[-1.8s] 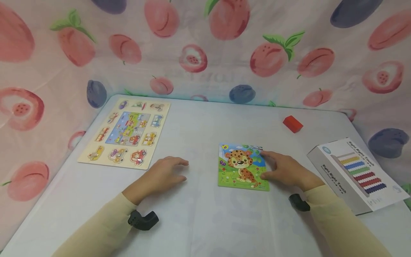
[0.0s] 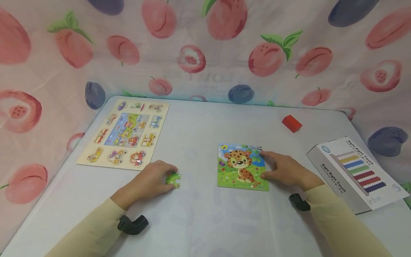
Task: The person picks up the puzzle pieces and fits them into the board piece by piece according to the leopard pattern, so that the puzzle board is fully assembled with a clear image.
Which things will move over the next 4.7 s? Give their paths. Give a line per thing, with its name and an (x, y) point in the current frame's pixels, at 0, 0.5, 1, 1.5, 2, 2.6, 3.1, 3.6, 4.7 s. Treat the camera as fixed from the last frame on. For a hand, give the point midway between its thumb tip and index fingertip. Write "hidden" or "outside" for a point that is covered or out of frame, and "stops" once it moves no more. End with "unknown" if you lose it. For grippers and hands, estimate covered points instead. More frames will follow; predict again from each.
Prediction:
green jigsaw puzzle piece: (173, 179) (192, 179) (203, 178) (206, 175) (222, 174) (227, 175) (229, 175) (230, 176) hidden
left hand: (178, 179) (197, 180) (208, 178) (211, 174) (225, 173) (229, 174) (232, 174) (233, 175) unknown

